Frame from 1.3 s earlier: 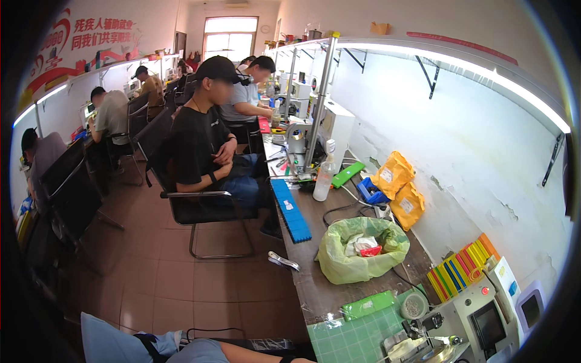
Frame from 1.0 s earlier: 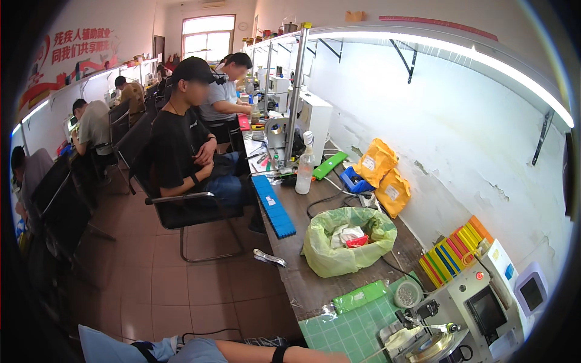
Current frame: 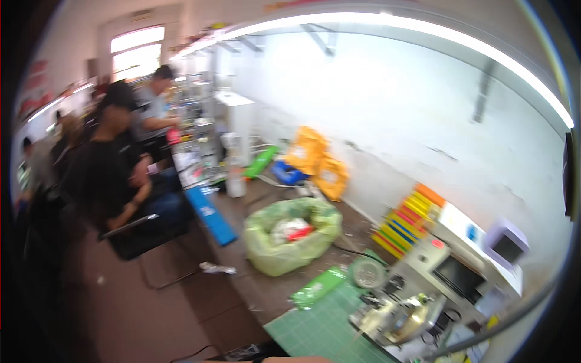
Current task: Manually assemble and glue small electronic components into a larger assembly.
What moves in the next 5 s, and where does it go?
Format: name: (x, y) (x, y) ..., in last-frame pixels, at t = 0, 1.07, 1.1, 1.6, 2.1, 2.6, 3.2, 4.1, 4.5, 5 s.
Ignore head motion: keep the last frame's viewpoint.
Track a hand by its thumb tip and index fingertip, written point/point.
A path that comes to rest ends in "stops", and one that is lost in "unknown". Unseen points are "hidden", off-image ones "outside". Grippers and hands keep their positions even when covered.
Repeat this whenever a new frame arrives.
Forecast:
left hand: outside outside outside outside outside outside (309, 353)/(318, 346) (360, 277)/(364, 271) (360, 274)/(363, 272) (368, 267)/(373, 263)
right hand: outside outside outside outside outside outside outside/(344, 355) outside/(336, 360) outside outside

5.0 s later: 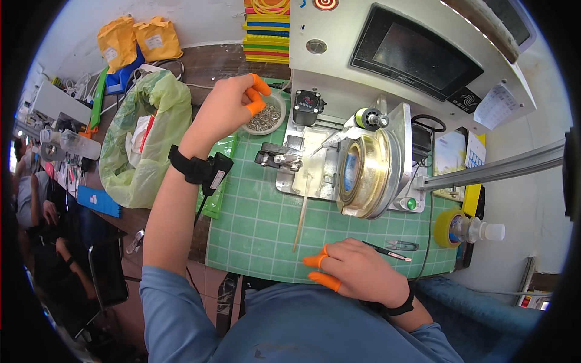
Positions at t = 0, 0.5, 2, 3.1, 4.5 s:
left hand: (258, 105)/(262, 95) (257, 103)/(263, 92) (254, 114)/(251, 108) (258, 110)/(268, 98) (273, 269)/(265, 253)
right hand: (315, 278)/(322, 268) (314, 282)/(313, 268) (317, 277)/(313, 266) (321, 279)/(323, 267) (290, 263)/(291, 256)

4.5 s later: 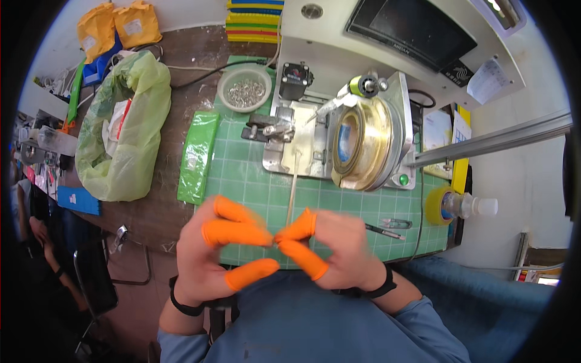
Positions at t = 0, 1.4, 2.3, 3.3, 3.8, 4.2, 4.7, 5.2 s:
tiny silver metal component: (275, 241) (303, 131) (294, 136) (291, 138) (290, 135) (292, 133) stops
left hand: (268, 255)/(259, 238) (252, 134)/(253, 123) (271, 137)/(281, 123) (270, 153)/(275, 138) (271, 147)/(282, 139) (274, 146)/(281, 138) (273, 148)/(285, 140) (278, 144)/(280, 136)
right hand: (286, 248)/(286, 240) (306, 147)/(297, 129) (295, 146)/(296, 137) (292, 139)/(301, 132) (292, 139)/(300, 131) (299, 139)/(299, 128) (294, 139)/(299, 132) (294, 134)/(303, 131)

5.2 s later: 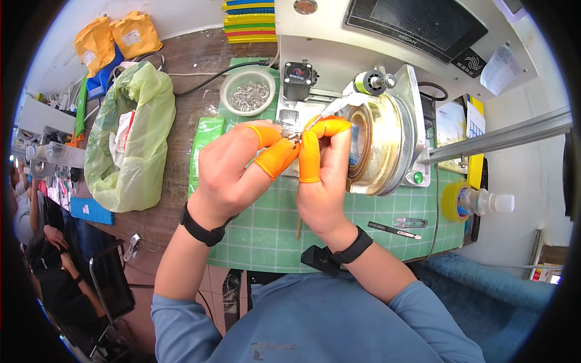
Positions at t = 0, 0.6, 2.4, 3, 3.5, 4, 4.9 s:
tiny silver metal component: (298, 137) (309, 142) hidden hidden hidden hidden hidden
left hand: (283, 151)/(283, 143) (290, 174)/(295, 157) (261, 169)/(257, 150) (270, 224)/(270, 206) (313, 277)/(330, 271) (343, 277)/(353, 266) (355, 257)/(369, 247)
right hand: (299, 139)/(308, 135) (315, 145)/(321, 140) (334, 138)/(325, 131) (395, 273)/(354, 277) outside unknown

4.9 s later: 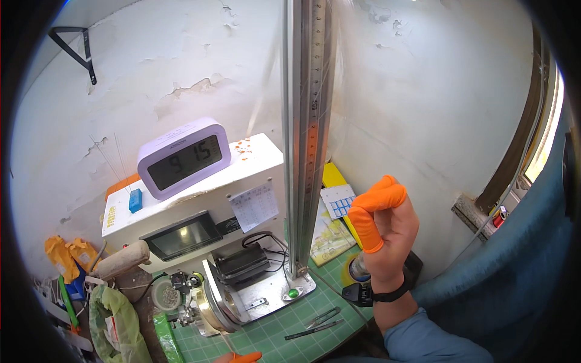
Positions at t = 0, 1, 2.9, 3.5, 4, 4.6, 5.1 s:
left hand: outside/(256, 356) outside (170, 330)/(165, 322) (165, 326)/(159, 319) (166, 329)/(163, 321) (159, 329)/(154, 319) (156, 331)/(145, 316)
right hand: (346, 209)/(363, 210) outside (264, 287)/(261, 279) (270, 290)/(268, 283) (283, 296)/(278, 290) (319, 269)/(319, 263) (344, 261)/(337, 256)

